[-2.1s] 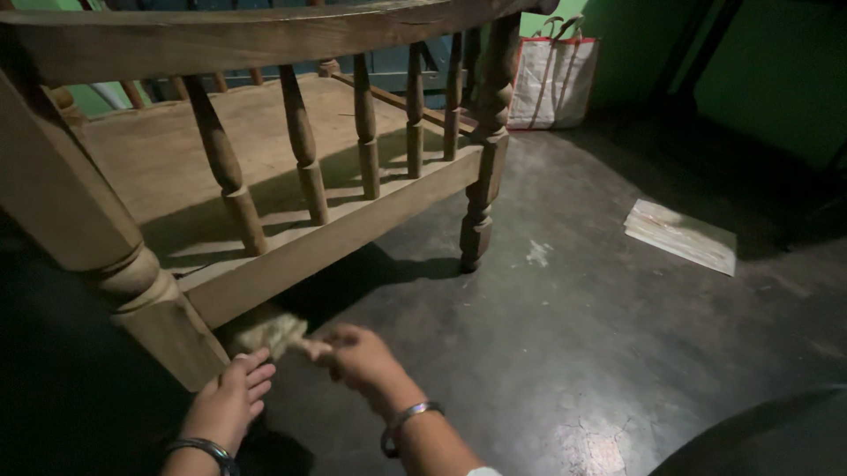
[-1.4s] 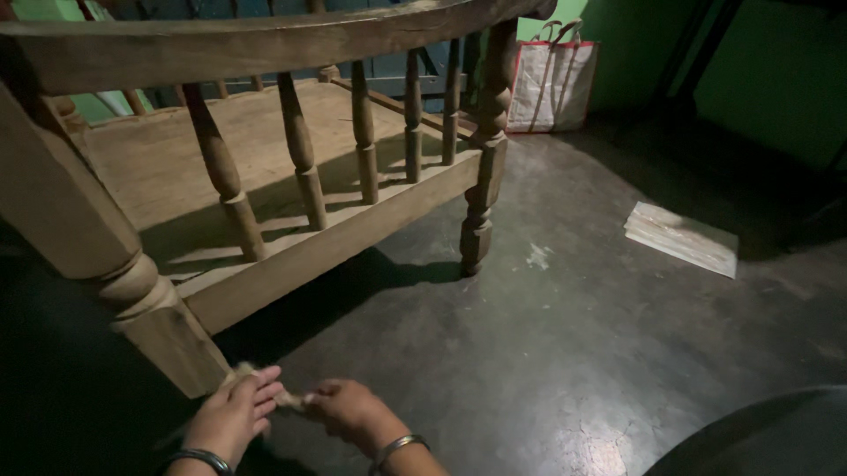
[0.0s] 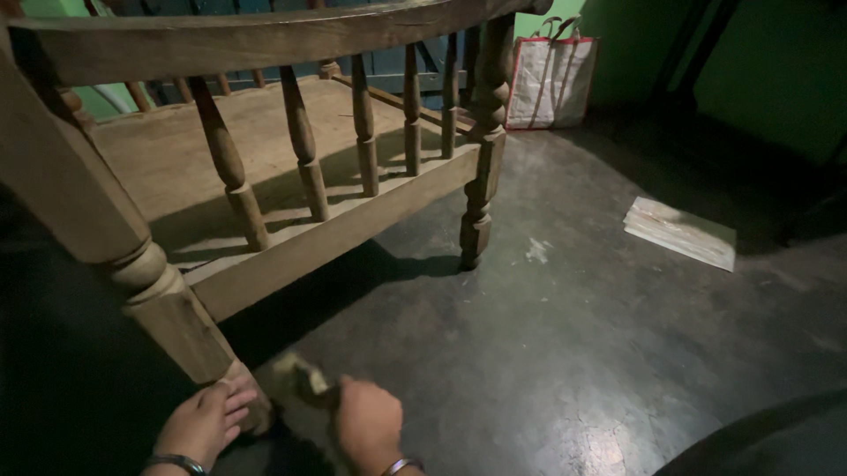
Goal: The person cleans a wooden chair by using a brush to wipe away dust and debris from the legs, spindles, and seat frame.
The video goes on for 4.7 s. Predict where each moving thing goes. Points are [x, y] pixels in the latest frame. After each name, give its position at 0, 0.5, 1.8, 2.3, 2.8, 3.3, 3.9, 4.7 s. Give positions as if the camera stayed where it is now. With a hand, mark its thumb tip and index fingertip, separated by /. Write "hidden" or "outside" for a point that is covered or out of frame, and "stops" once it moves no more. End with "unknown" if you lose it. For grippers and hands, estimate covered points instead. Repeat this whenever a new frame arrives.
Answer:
worn flat paintbrush: [304, 382] [264, 450] [273, 452] [293, 386] [277, 378] [290, 404] [270, 411] [234, 387]
left hand: [224, 375]/[237, 383] [230, 381]/[245, 388] [228, 385]/[245, 392] [234, 388]/[248, 397] [223, 390]/[233, 395] [220, 385]/[239, 392] [154, 391]/[173, 393] [143, 380]/[173, 383]
right hand: [341, 401]/[341, 396] [301, 454]/[310, 445] [312, 440]/[315, 436] [314, 388]/[318, 379] [316, 374]/[318, 387] [312, 397]/[318, 402] [279, 417]/[296, 410] [258, 426]/[259, 397]

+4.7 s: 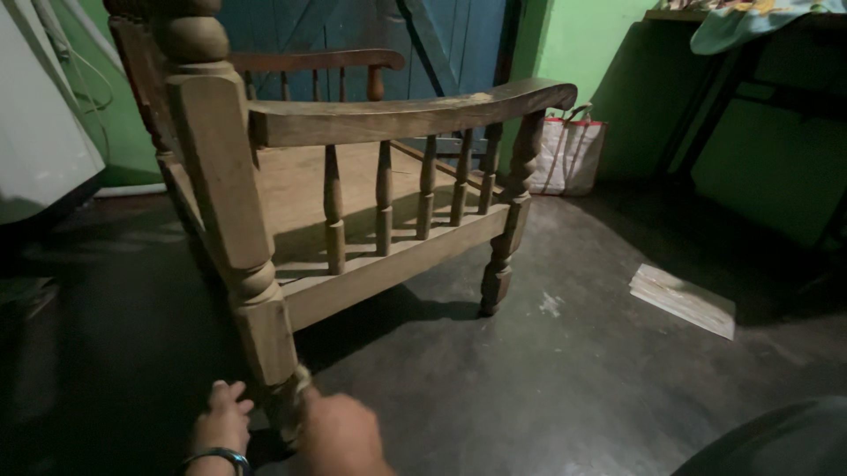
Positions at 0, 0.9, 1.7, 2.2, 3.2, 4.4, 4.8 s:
worn flat paintbrush: [295, 394] [324, 369] [332, 339] [413, 285] [301, 325] [319, 376] [271, 402]
left hand: [216, 383]/[233, 390] [221, 373]/[233, 382] [234, 342]/[256, 354] [246, 324]/[268, 335] [198, 335]/[220, 350] [212, 360]/[229, 372] [206, 353]/[223, 369]
right hand: [314, 430]/[313, 406] [345, 392]/[350, 372] [354, 348]/[357, 337] [430, 315]/[428, 304] [317, 383]/[321, 367] [358, 388]/[361, 387] [320, 398]/[321, 401]

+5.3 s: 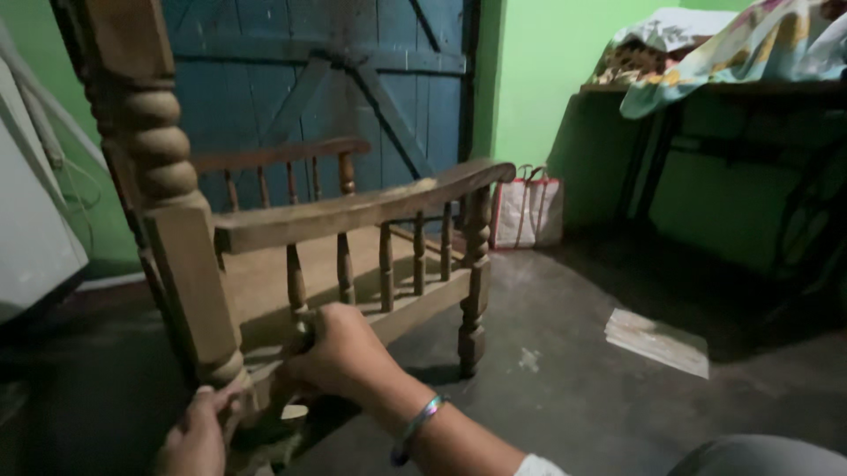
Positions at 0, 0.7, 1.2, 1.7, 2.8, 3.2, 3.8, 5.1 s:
worn flat paintbrush: [294, 390] [327, 282] [384, 271] [423, 268] [458, 240] [485, 244] hidden hidden
wooden spindle armchair: [298, 267] [305, 253] [297, 245] [302, 242] [324, 237] [349, 233] [355, 218] [309, 243]
left hand: [201, 387]/[222, 399] [278, 256]/[275, 235] [269, 247]/[264, 224] [283, 264]/[275, 218] [339, 230]/[342, 202] [374, 219]/[371, 204] [359, 204]/[365, 160] [249, 263]/[243, 259]
right hand: [281, 369]/[296, 361] [291, 229]/[291, 211] [286, 215]/[298, 203] [321, 242]/[328, 204] [369, 233]/[363, 199] [399, 225]/[395, 195] [368, 202]/[369, 183] [245, 203]/[298, 188]

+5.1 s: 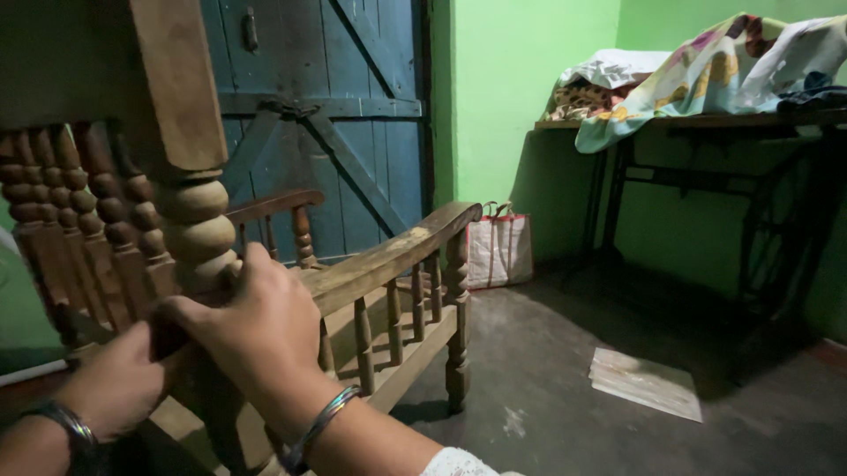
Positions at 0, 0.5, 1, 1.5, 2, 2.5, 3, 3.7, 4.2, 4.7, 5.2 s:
worn flat paintbrush: hidden hidden [393, 378] [497, 367] [492, 344] [481, 392] [483, 395] [505, 398] [520, 395] [528, 374] [532, 369]
wooden spindle armchair: [258, 331] [260, 331] [299, 303] [393, 262] [404, 257] [388, 270] [398, 276] [408, 280] [410, 279] [376, 281] [391, 282]
left hand: [187, 355]/[180, 349] [212, 338]/[202, 326] [310, 311]/[291, 307] [432, 277]/[416, 278] [379, 317]/[384, 297] [377, 330]/[359, 321] [386, 329]/[382, 324] [400, 332]/[400, 335] [406, 332]/[404, 338] [382, 361]/[366, 369] [391, 360]/[378, 369]
right hand: [166, 308]/[238, 277] [170, 298]/[224, 271] [298, 267]/[326, 238] [450, 237]/[465, 210] [434, 264]/[437, 242] [405, 335]/[404, 342] [402, 331]/[403, 328] [416, 347]/[418, 333] [431, 355]/[433, 362] [435, 352]/[433, 357] [450, 330]/[447, 315]

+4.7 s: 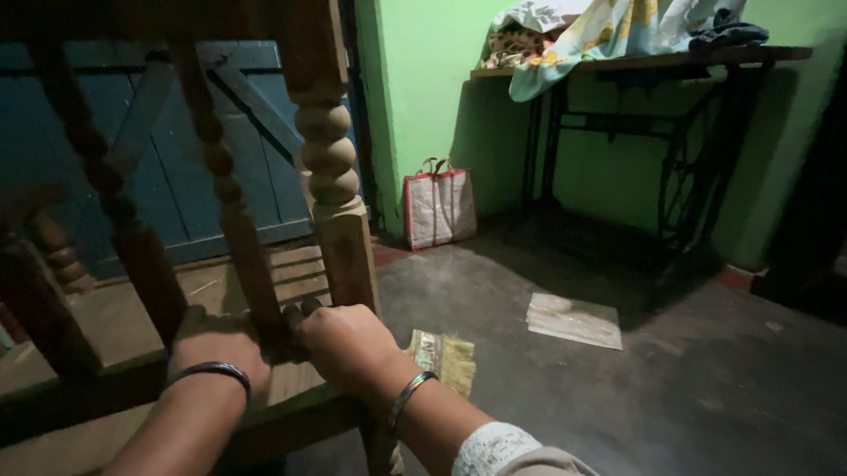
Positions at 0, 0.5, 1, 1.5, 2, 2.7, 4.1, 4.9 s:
worn flat paintbrush: [426, 356] [423, 354] [390, 413] [402, 385] [380, 369] [287, 279] [369, 303] [324, 326]
wooden spindle armchair: [179, 278] [182, 282] [214, 282] [241, 264] [259, 256] [236, 240] stops
left hand: [255, 358]/[240, 367] [259, 358]/[248, 369] [340, 315]/[314, 307] [367, 287]/[359, 254] [347, 307]/[343, 278] [281, 334]/[278, 331] [306, 327]/[288, 364] [262, 331]/[250, 348]
right hand: [312, 344]/[312, 349] [323, 319]/[318, 301] [341, 312]/[383, 276] [380, 263]/[407, 237] [398, 255]/[414, 251] [282, 270]/[295, 264] [376, 325]/[375, 327] [293, 367]/[297, 371]

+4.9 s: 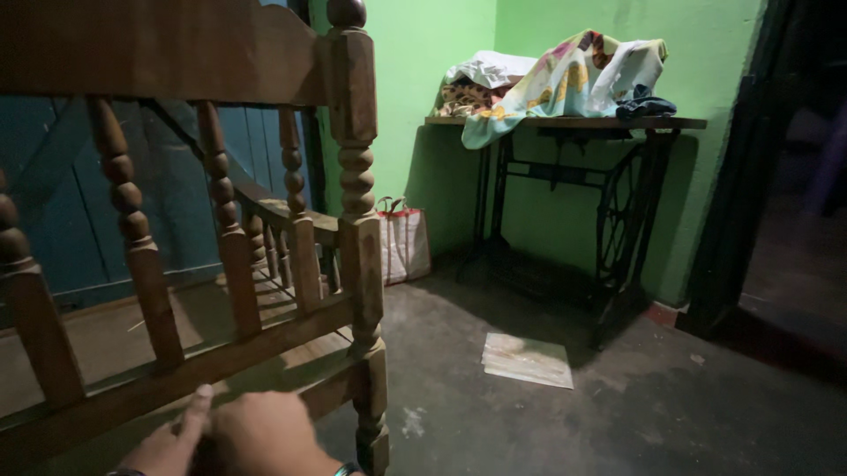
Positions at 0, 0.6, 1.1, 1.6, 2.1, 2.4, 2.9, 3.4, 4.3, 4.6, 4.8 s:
worn flat paintbrush: [279, 382] [234, 407] [327, 361] [325, 341] [98, 434] [323, 345] [183, 392] [285, 342] [316, 339] [314, 336] [249, 367]
left hand: [203, 389]/[186, 409] [180, 404]/[155, 447] [179, 407]/[164, 442] [159, 389]/[153, 420] [37, 393]/[29, 451] [64, 393]/[75, 434] [94, 381]/[105, 418] [164, 360]/[158, 373] [170, 371]/[165, 371] [163, 373]/[163, 369] [155, 373]/[154, 369]
right hand: [242, 432]/[246, 436] [253, 412]/[261, 399] [336, 357]/[343, 356] [345, 350]/[352, 346] [202, 443]/[205, 433] [338, 380]/[341, 371] [243, 409]/[241, 394] [316, 379]/[314, 357] [334, 368]/[341, 350] [311, 375]/[325, 359] [247, 419]/[270, 384]

